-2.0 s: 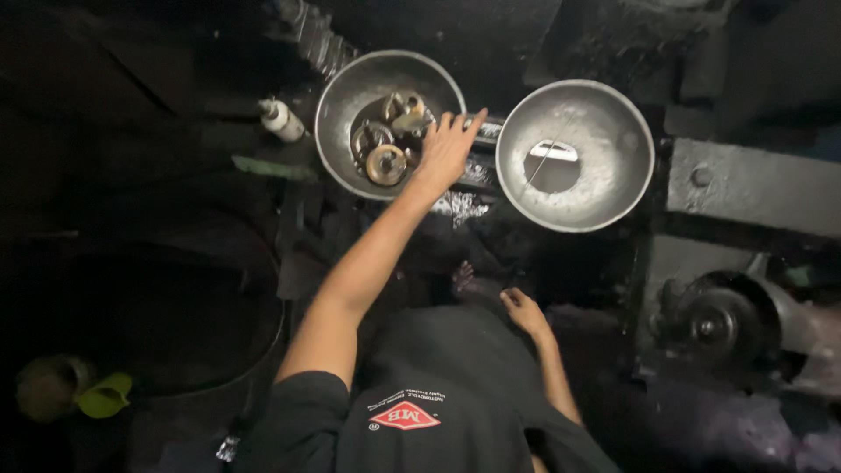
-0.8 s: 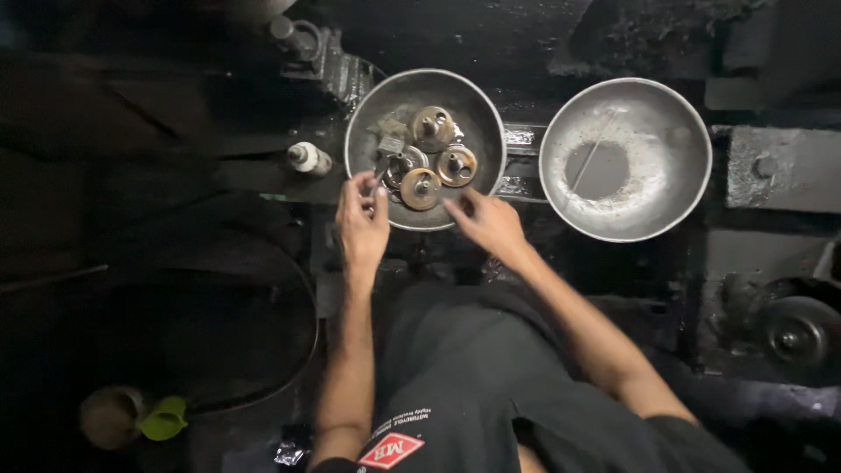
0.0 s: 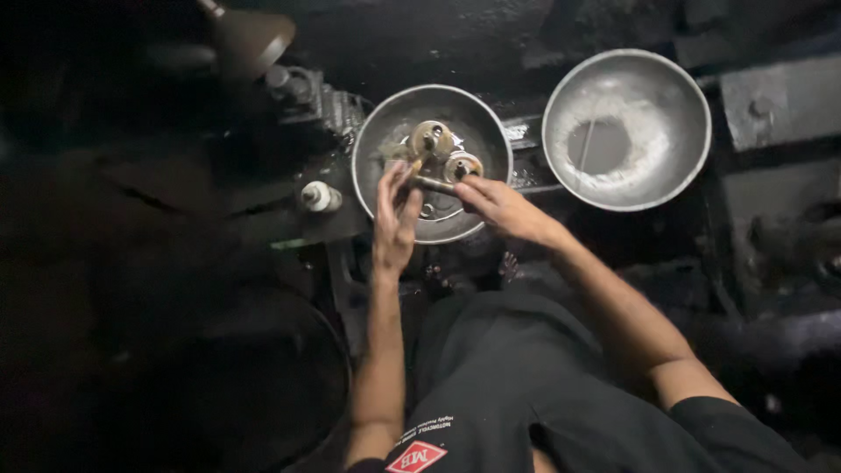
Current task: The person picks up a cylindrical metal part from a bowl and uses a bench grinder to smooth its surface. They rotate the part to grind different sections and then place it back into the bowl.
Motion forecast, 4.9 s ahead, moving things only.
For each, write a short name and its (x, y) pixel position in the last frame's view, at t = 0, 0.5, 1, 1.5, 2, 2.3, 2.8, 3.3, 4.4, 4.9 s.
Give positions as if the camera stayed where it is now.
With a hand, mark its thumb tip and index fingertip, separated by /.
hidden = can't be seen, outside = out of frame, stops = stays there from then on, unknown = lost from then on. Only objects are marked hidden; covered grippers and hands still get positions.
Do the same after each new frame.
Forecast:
metal crankshaft half (disc with shaft): (423, 181) (437, 143) (531, 218) (697, 340) (787, 361) (805, 359) (837, 324) (809, 319) (792, 303) (788, 306)
left hand: (417, 196)/(401, 166) (448, 142)/(445, 99) (513, 175)/(536, 186) (698, 297)/(700, 322) (819, 369)/(803, 369) (836, 359)/(819, 351) (800, 318)/(797, 319) (792, 319)/(784, 321) (799, 309)/(802, 292) (788, 315)/(793, 292)
right hand: (458, 192)/(454, 198) (554, 257)/(553, 237) (601, 340)/(597, 324) (802, 409)/(801, 390) (753, 369)/(760, 354) (782, 373)/(768, 348) (816, 324)/outside (781, 323)/(793, 306) (782, 310)/(766, 298) (787, 321)/(754, 301)

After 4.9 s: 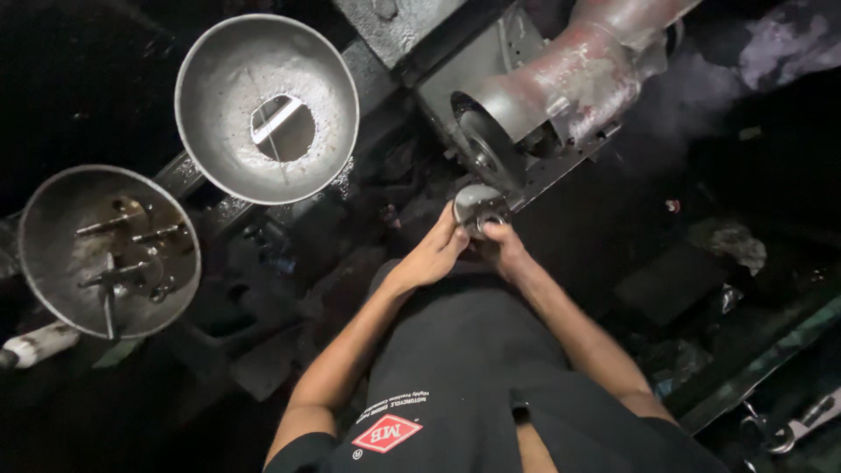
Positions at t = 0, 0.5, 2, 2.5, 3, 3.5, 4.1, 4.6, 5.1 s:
metal crankshaft half (disc with shaft): (481, 210) (505, 194) (502, 196) (543, 235) (512, 204) (528, 237) (504, 200) stops
left hand: (465, 229)/(473, 198) (494, 199)/(505, 184) (486, 197)/(497, 182) (506, 233)/(522, 216) (488, 202)/(505, 204) (493, 247)/(523, 224) (484, 207)/(499, 202) (485, 196)/(500, 196) (492, 193)/(500, 198)
right hand: (488, 223)/(468, 212) (512, 201)/(491, 193) (508, 204)/(486, 193) (522, 264)/(530, 227) (499, 211)/(497, 202) (501, 267)/(503, 233) (530, 206)/(507, 194) (522, 200)/(503, 204) (534, 204)/(503, 210)

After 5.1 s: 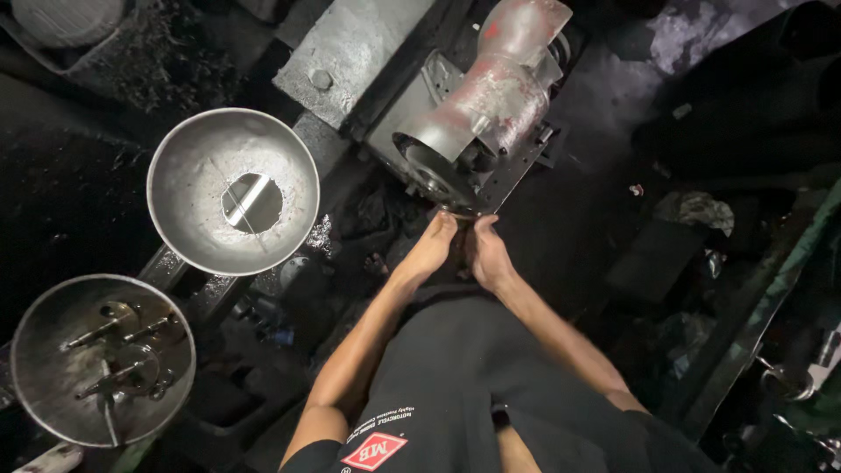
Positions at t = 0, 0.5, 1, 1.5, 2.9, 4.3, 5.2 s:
metal crankshaft half (disc with shaft): (464, 214) (491, 248) (463, 213) (456, 213) (478, 217) (479, 208) (499, 227)
left hand: (452, 215)/(462, 219) (476, 256)/(482, 231) (444, 220)/(450, 222) (439, 221)/(443, 223) (457, 219)/(460, 217) (456, 211)/(465, 208) (475, 243)/(486, 229)
right hand: (493, 216)/(467, 228) (537, 236)/(490, 245) (507, 202)/(460, 225) (502, 197)/(464, 228) (520, 209)/(477, 232) (477, 221)/(476, 179) (526, 226)/(496, 214)

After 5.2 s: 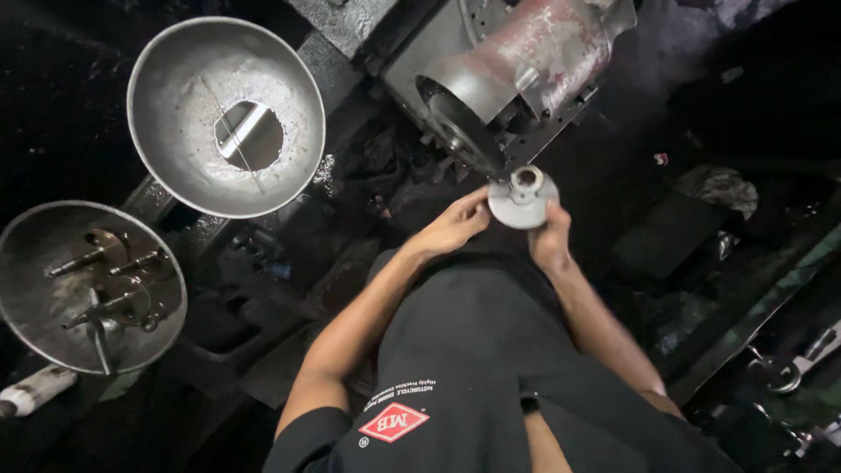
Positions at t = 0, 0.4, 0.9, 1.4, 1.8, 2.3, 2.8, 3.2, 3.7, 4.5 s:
metal crankshaft half (disc with shaft): (523, 198) (497, 176) (508, 221) (495, 178) (501, 186) (514, 201) (491, 179) (493, 184) (512, 183) (526, 245)
left hand: (494, 214)/(507, 198) (476, 179)/(489, 172) (490, 245)/(495, 209) (474, 174)/(479, 176) (482, 183)/(483, 190) (503, 213)/(497, 202) (464, 171)/(478, 178) (472, 180)/(489, 191) (487, 191)/(495, 188) (492, 237)/(503, 226)
right hand: (554, 202)/(521, 183) (545, 165)/(503, 154) (543, 210)/(505, 200) (524, 162)/(488, 153) (529, 176)/(498, 166) (552, 190)/(503, 189) (540, 167)/(490, 152) (526, 188)/(479, 182) (504, 208)/(516, 167) (568, 194)/(502, 219)

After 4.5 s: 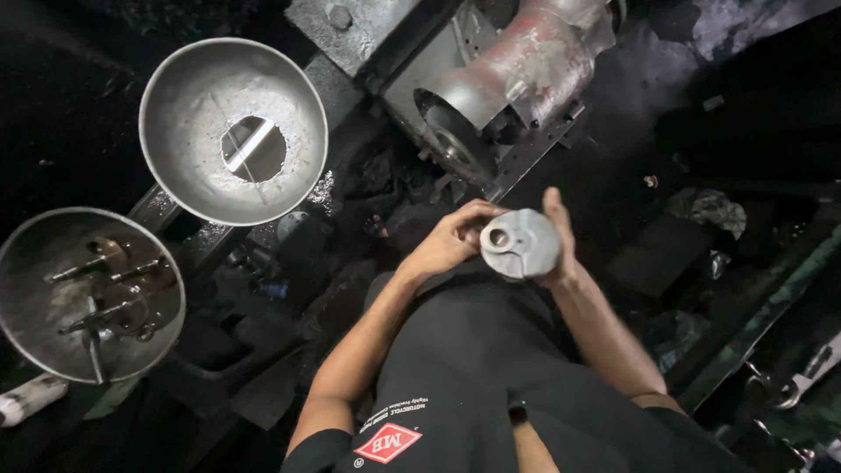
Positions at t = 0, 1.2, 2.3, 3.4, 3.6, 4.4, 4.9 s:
metal crankshaft half (disc with shaft): (520, 244) (474, 177) (475, 189) (470, 185) (476, 186) (485, 181) (468, 189)
left hand: (487, 237)/(497, 226) (454, 183)/(462, 191) (455, 204)/(469, 191) (452, 194)/(468, 189) (457, 203)/(464, 193) (474, 189)/(478, 194) (459, 204)/(460, 194)
right hand: (559, 194)/(496, 220) (513, 152)/(467, 189) (481, 197)/(475, 201) (478, 191)/(478, 184) (484, 193)/(481, 193) (495, 175)/(494, 200) (479, 200)/(471, 193)

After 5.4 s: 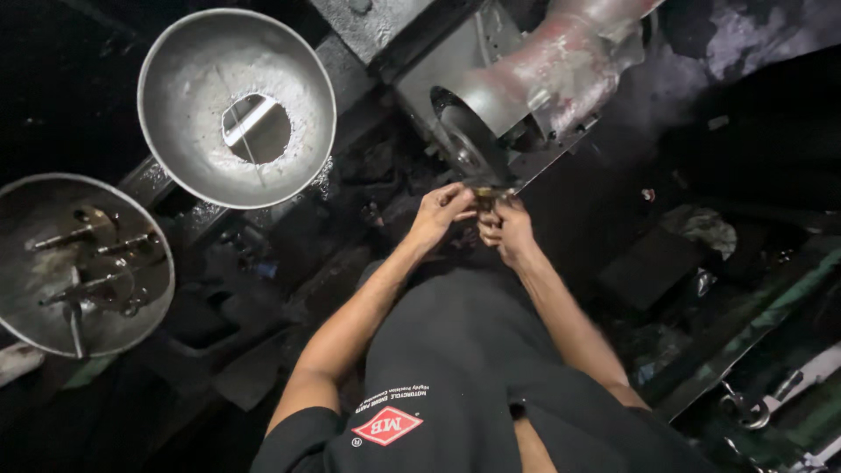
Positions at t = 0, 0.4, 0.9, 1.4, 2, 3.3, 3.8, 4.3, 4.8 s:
metal crankshaft half (disc with shaft): (490, 193) (488, 191) (508, 236) (509, 193) (475, 193) (501, 194) (541, 244) (465, 193) (471, 192)
left hand: (467, 196)/(475, 193) (467, 193)/(472, 193) (473, 245)/(489, 223) (489, 196)/(501, 196) (454, 209)/(466, 186) (482, 193)/(497, 187) (521, 245)/(541, 210) (455, 210)/(451, 193) (468, 201)/(464, 185)
right hand: (495, 201)/(481, 199) (492, 195)/(481, 196) (509, 224)/(500, 216) (500, 203)/(503, 204) (468, 216)/(468, 197) (485, 210)/(488, 190) (523, 242)/(523, 234) (471, 204)/(463, 224) (480, 199)/(473, 219)

